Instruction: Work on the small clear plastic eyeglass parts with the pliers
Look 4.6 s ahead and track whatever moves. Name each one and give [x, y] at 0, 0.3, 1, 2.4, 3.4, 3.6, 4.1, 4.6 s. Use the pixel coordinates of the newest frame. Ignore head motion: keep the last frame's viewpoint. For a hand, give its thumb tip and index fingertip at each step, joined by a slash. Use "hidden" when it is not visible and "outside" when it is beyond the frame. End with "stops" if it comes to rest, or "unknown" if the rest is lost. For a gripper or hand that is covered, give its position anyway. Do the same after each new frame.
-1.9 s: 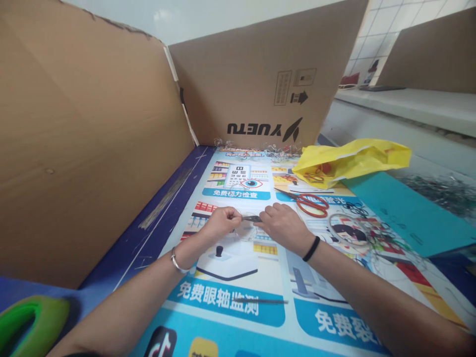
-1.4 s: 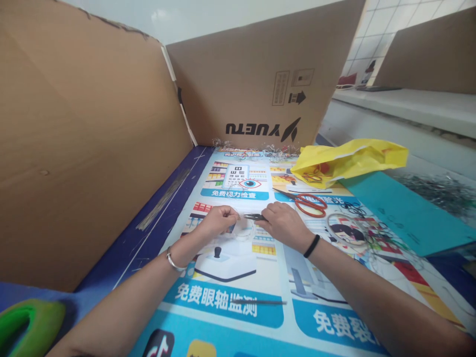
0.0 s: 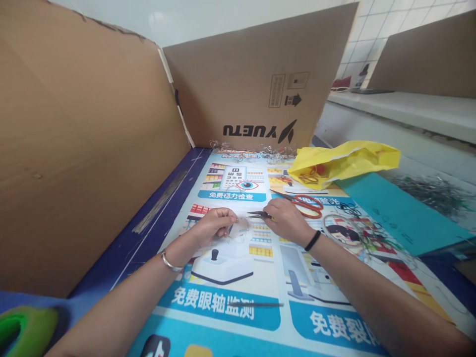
small pliers with yellow handles: [266, 215] [265, 215] [263, 218] [261, 217] [260, 217] [257, 218] stops
clear eyeglass lens with thin wire rim: [241, 223] [241, 223] [240, 225] [240, 222] [242, 227] [244, 228] [246, 230] [245, 233]
left hand: [237, 220]/[236, 223] [236, 219]/[235, 222] [237, 218]/[235, 221] [236, 210]/[236, 217] [243, 217]/[241, 223] [246, 219]/[243, 226] [249, 228]/[246, 224] [249, 225]/[244, 227]
right hand: [265, 216]/[267, 216] [267, 216]/[267, 216] [262, 221]/[267, 220] [252, 222]/[259, 223] [251, 223]/[250, 223] [248, 225]/[253, 227] stops

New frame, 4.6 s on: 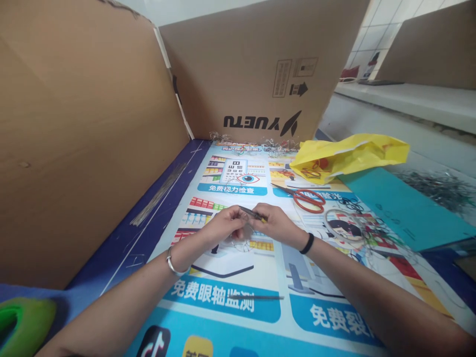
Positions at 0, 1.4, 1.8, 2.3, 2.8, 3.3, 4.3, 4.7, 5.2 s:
left hand: [250, 220]/[245, 221] [240, 206]/[238, 210] [242, 209]/[241, 213] [245, 213]/[245, 214] [245, 212]/[242, 214] [244, 211]/[241, 212] [247, 216]/[244, 218] stops
right hand: [249, 220]/[255, 224] [254, 216]/[256, 218] [253, 218]/[255, 215] stops

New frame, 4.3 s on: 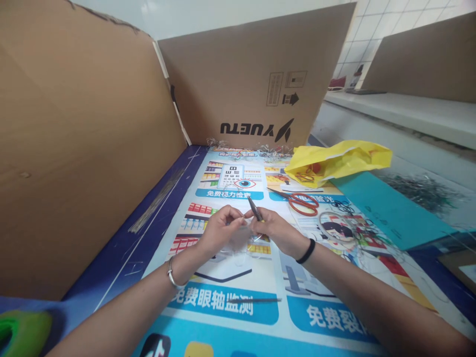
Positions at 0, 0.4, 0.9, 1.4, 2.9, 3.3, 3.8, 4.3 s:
clear eyeglass lens with thin wire rim: [243, 231] [241, 231] [244, 229] [247, 235] [235, 224] stops
left hand: [244, 220]/[241, 222] [242, 218]/[239, 219] [242, 220]/[238, 223] [246, 231]/[244, 231] [234, 210]/[234, 212] [233, 209]/[233, 212] [234, 207]/[236, 212] [237, 212]/[235, 213]
right hand: [251, 227]/[247, 217] [252, 225]/[247, 216] [252, 224]/[248, 218] [252, 227]/[248, 219] [256, 224]/[255, 225] stops

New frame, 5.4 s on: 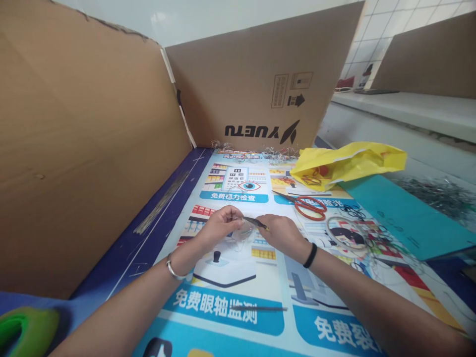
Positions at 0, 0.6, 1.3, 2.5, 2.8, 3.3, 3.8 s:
left hand: [244, 223]/[241, 218] [244, 222]/[243, 221] [244, 223]/[240, 223] [242, 221]/[243, 217] [238, 215]/[239, 217] [239, 215]/[239, 217] [239, 219]/[241, 221]

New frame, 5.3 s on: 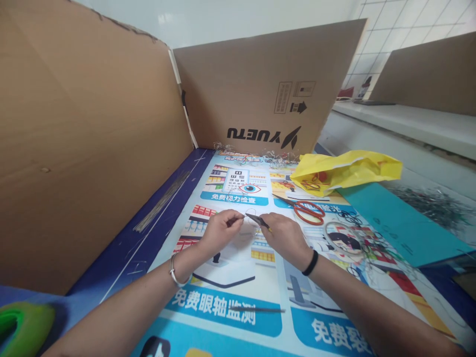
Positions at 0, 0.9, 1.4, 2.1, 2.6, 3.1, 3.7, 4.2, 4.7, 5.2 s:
small pliers with yellow handles: [262, 222] [267, 223] [269, 228] [270, 228] [272, 227] [272, 229] [262, 241] [264, 237] [261, 227] [261, 226]
left hand: [241, 221]/[244, 221] [245, 224]/[246, 224] [245, 227]/[248, 227] [244, 231]/[251, 230] [245, 224]/[248, 223] [242, 225]/[247, 227] [242, 223]/[249, 220] [242, 221]/[246, 218] [236, 214]/[240, 212] [241, 218]/[245, 216]
right hand: [263, 224]/[261, 223] [260, 224]/[257, 224] [267, 225]/[259, 225] [267, 226]/[257, 224] [269, 225]/[260, 222] [270, 225]/[262, 225] [263, 234]/[253, 234] [264, 231]/[254, 230] [255, 230]/[260, 234] [254, 230]/[260, 236]

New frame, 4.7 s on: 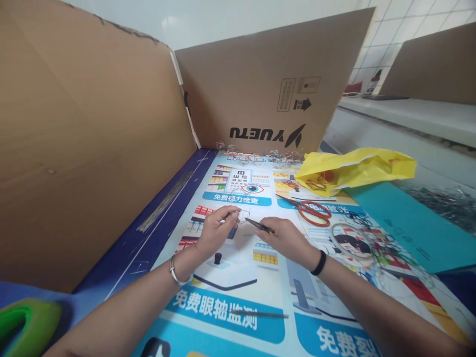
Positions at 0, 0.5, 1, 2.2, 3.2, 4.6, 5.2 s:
small pliers with yellow handles: [263, 228] [263, 227] [263, 227] [274, 232] [273, 222] [281, 220] [281, 220]
clear eyeglass lens with thin wire rim: [242, 218] [245, 226] [245, 225] [238, 225] [238, 218] [246, 230] [248, 233]
left hand: [237, 215]/[241, 213] [242, 219]/[246, 217] [243, 220]/[249, 217] [235, 211]/[237, 212] [235, 220]/[236, 212] [235, 236]/[240, 236] [241, 240]/[246, 231]
right hand: [257, 231]/[262, 236] [256, 231]/[262, 237] [255, 231]/[261, 238] [268, 233]/[272, 232] [269, 223]/[277, 224] [264, 231]/[262, 229] [262, 231]/[262, 229]

